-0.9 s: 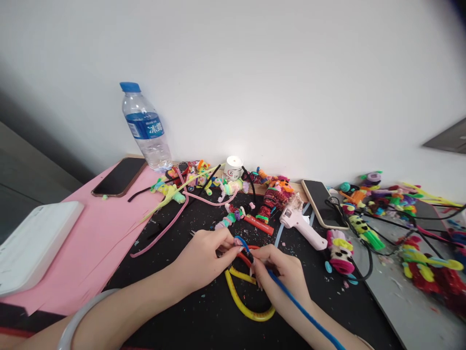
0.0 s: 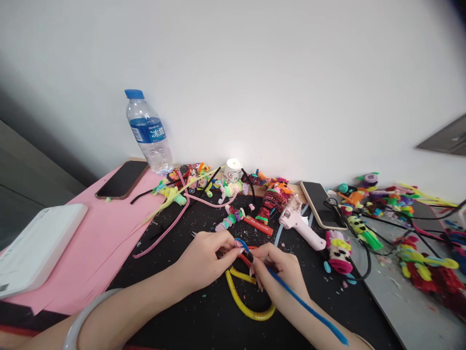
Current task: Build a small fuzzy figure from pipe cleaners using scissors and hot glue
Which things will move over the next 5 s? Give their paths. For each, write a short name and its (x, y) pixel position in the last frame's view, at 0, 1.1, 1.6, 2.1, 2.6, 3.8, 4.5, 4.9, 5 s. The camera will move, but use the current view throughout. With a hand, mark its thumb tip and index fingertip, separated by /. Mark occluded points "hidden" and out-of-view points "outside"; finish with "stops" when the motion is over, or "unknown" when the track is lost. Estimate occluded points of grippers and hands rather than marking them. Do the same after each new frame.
long blue pipe cleaner: (290, 292) (295, 274) (298, 271) (297, 269) (294, 270) (289, 266) (296, 266) stops
left hand: (240, 249)/(239, 252) (244, 250)/(245, 257) (247, 250)/(248, 248) (247, 245)/(248, 252) (249, 245)/(248, 255) (249, 254)/(245, 262) (249, 248)/(243, 258) (250, 253)/(244, 262) (251, 253)/(244, 261)
right hand: (254, 257)/(251, 266) (254, 251)/(256, 260) stops

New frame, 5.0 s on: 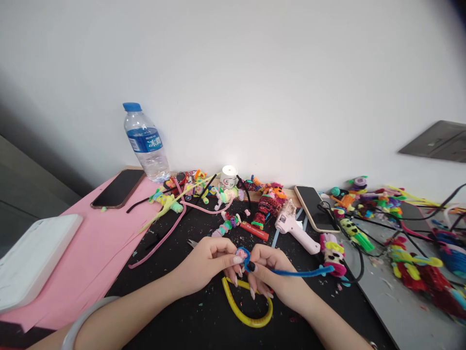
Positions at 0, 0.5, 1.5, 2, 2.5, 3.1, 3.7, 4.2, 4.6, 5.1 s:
long blue pipe cleaner: (288, 273) (288, 280) (283, 284) (284, 286) (285, 287) (285, 285) (283, 282) stops
left hand: (245, 259)/(240, 267) (242, 250)/(237, 261) (245, 263)/(235, 269) (246, 267)/(233, 274) (244, 264)/(231, 269) (245, 262)/(232, 270) (244, 262)/(230, 271) (245, 263)/(232, 272) stops
right hand: (249, 263)/(254, 267) (250, 259)/(250, 273) (244, 268)/(241, 288) (244, 270)/(237, 290) (244, 266)/(243, 277) (245, 262)/(246, 266) (246, 261)/(246, 264) (245, 262)/(249, 266) stops

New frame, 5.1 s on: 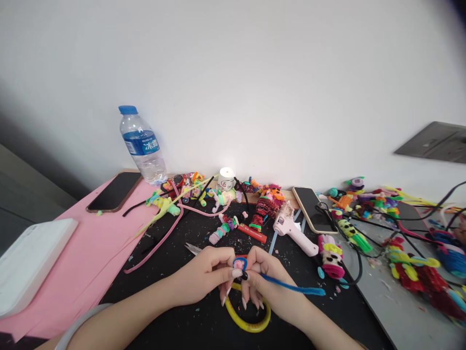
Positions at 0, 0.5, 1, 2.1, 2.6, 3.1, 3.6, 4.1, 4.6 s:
long blue pipe cleaner: (281, 284) (285, 285) (293, 294) (293, 282) (293, 277) stops
small pink fuzzy piece with blue rim: (239, 264) (239, 274) (238, 277) (239, 258) stops
left hand: (242, 270)/(230, 278) (234, 270)/(228, 291) (230, 269)/(233, 286) (240, 262)/(230, 275) stops
right hand: (240, 268)/(248, 272) (240, 271)/(249, 275) (242, 269)/(244, 274) (248, 265)/(251, 277) stops

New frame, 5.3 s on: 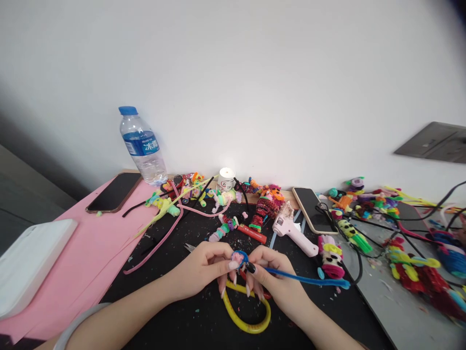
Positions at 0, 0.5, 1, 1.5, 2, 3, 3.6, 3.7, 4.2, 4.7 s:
long blue pipe cleaner: (293, 277) (289, 252) (289, 287) (299, 277) (280, 244) (207, 164) (204, 161) (214, 165) (216, 171) (206, 166)
small pink fuzzy piece with blue rim: (238, 259) (240, 256) (235, 253) (236, 248) (236, 257) (192, 199) (195, 200) (202, 205) (208, 208) (203, 206)
scissors with red and yellow handles: (233, 286) (233, 286) (233, 286) (233, 286) (233, 286) (234, 278) (258, 250) (262, 249) (257, 266) (256, 294)
left hand: (240, 263)/(235, 275) (240, 264)/(243, 270) (232, 243)/(237, 251) (231, 243)/(235, 242) (237, 262)/(230, 250) (193, 202)/(185, 198) (194, 204)/(188, 198) (200, 209)/(196, 202) (205, 216)/(202, 206) (203, 213)/(199, 204)
right hand: (248, 264)/(248, 270) (254, 253)/(255, 260) (256, 257)/(246, 257) (258, 253)/(251, 250) (252, 254)/(252, 255) (253, 298)/(237, 268) (257, 280)/(253, 258) (256, 275)/(262, 264) (253, 271)/(263, 273) (255, 312)/(259, 288)

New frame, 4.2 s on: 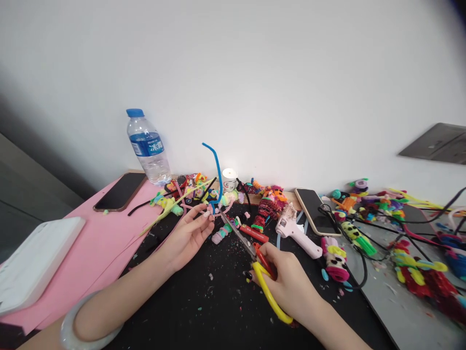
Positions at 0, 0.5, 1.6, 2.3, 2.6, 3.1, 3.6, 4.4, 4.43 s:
long blue pipe cleaner: (219, 171) (210, 167) (238, 179) (253, 193) (250, 192) (256, 194) (261, 196) hidden hidden
small pink fuzzy piece with blue rim: (211, 208) (206, 205) (219, 217) (224, 232) (224, 231) (227, 234) (228, 236) (222, 223) (221, 222)
scissors with red and yellow handles: (259, 264) (258, 292) (261, 251) (258, 253) (257, 253) (258, 254) (259, 256) (260, 249) (260, 249)
left hand: (208, 215)/(205, 205) (206, 212)/(202, 203) (216, 224)/(213, 214) (222, 233)/(219, 227) (222, 232)/(218, 226) (225, 234)/(220, 231) (227, 237)/(221, 233) (220, 226)/(216, 223) (219, 225)/(215, 220)
right hand: (255, 270)/(265, 272) (257, 310)/(261, 286) (260, 256)/(264, 244) (260, 262)/(261, 251) (259, 262)/(263, 252) (257, 262)/(263, 254) (257, 263)/(268, 263) (261, 256)/(271, 262) (261, 257)/(269, 261)

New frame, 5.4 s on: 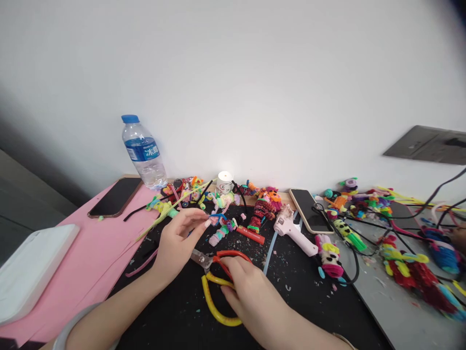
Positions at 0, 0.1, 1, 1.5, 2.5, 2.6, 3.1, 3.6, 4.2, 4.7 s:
small pink fuzzy piece with blue rim: (213, 221) (217, 223) (242, 235) (237, 241) (223, 230) (221, 227) (212, 217) (213, 219) (229, 241) (236, 254)
scissors with red and yellow handles: (212, 268) (207, 270) (206, 276) stops
red lighter: (250, 234) (250, 234) hidden hidden (246, 233) (247, 233) (250, 229) (266, 220) (258, 239) (252, 253)
left hand: (211, 223)/(206, 216) (214, 226)/(209, 220) (227, 243)/(226, 233) (229, 246)/(232, 246) (219, 231)/(220, 240) (218, 228)/(218, 236) (210, 219)/(211, 227) (211, 221)/(212, 228) (225, 240)/(224, 251) (233, 251)/(231, 262)

